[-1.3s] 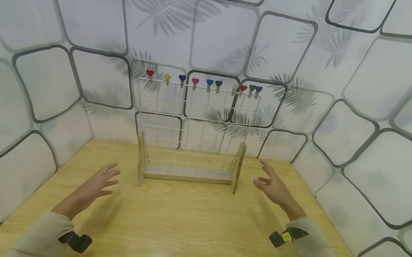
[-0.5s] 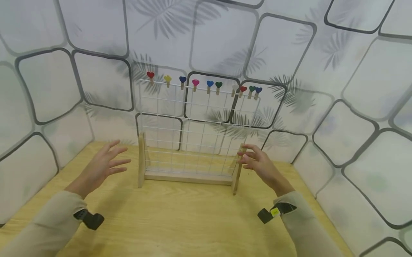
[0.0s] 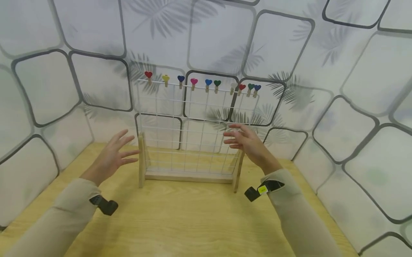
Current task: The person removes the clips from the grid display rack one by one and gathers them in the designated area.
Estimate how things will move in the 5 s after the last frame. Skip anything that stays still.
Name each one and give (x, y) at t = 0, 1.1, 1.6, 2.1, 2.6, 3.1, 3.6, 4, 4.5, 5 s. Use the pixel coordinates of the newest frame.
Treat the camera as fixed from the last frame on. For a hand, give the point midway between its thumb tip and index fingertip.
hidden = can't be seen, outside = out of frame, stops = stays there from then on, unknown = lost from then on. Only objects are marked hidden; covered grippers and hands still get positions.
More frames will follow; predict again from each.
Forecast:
red heart clip: (149, 76) (149, 76) (149, 76) (149, 76) (146, 74) (148, 73) (161, 76) (190, 112) (222, 142) (245, 163)
left hand: (127, 132) (138, 127) stops
right hand: (230, 128) (187, 87) (164, 72) (152, 66) (147, 74) (147, 76) (159, 79) (187, 112) (221, 141) (243, 163)

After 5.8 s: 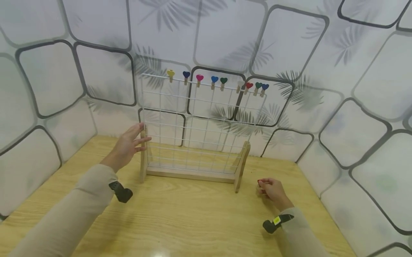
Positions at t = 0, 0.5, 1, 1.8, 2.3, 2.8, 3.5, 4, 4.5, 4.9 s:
right hand: (258, 182) (257, 187) (256, 187) (258, 168) (249, 153) (233, 128) (211, 93) (188, 77) (173, 68) (168, 69)

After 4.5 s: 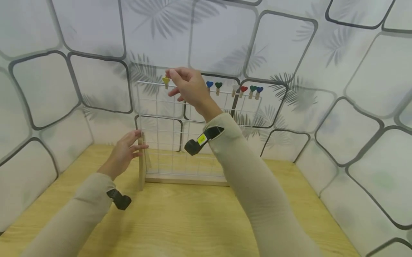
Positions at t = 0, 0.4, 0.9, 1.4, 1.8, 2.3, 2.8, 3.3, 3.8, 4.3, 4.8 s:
yellow heart clip: (166, 82) (166, 83) (167, 84) (167, 85) (188, 106) (217, 130) (245, 153) (259, 172) (265, 188) (265, 192) (263, 191)
right hand: (168, 75) (163, 75) (166, 82) (167, 82) (187, 104) (215, 128) (243, 151) (259, 169) (264, 182) (265, 188) (264, 190)

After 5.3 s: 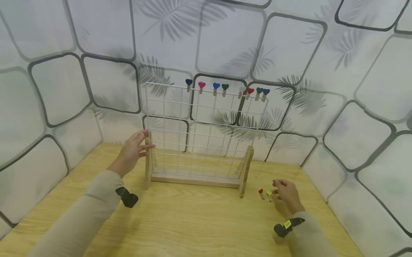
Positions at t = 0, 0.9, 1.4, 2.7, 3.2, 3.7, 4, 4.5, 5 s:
dark blue heart clip: (189, 84) (189, 84) (189, 84) (189, 84) (189, 84) (188, 83) (189, 78) (199, 92) (218, 119)
right hand: (274, 181) (252, 139) (239, 119) (204, 80) (189, 74) (188, 83) (190, 77) (199, 90) (218, 117)

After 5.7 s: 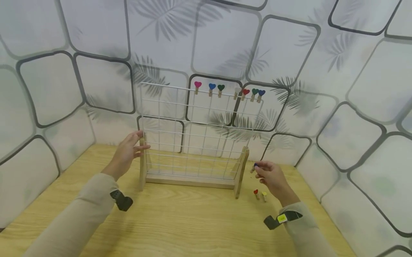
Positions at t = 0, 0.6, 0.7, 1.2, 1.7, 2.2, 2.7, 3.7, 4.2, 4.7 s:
dark blue heart clip: (255, 166) (272, 186) (273, 187) (272, 196) stops
right hand: (253, 166) (271, 185) (272, 188) (272, 195) (271, 197) (277, 186) (260, 155) (219, 93) (204, 76) (195, 85)

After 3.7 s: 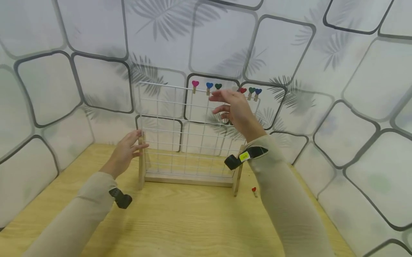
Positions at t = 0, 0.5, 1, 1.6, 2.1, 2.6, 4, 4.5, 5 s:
pink heart clip: (195, 85) (195, 85) (195, 85) (206, 85) (233, 115) (253, 132) (277, 189) (276, 196) (274, 196)
right hand: (216, 92) (201, 75) (193, 84) (205, 84) (231, 114) (252, 132) (274, 189) (274, 196) (276, 195)

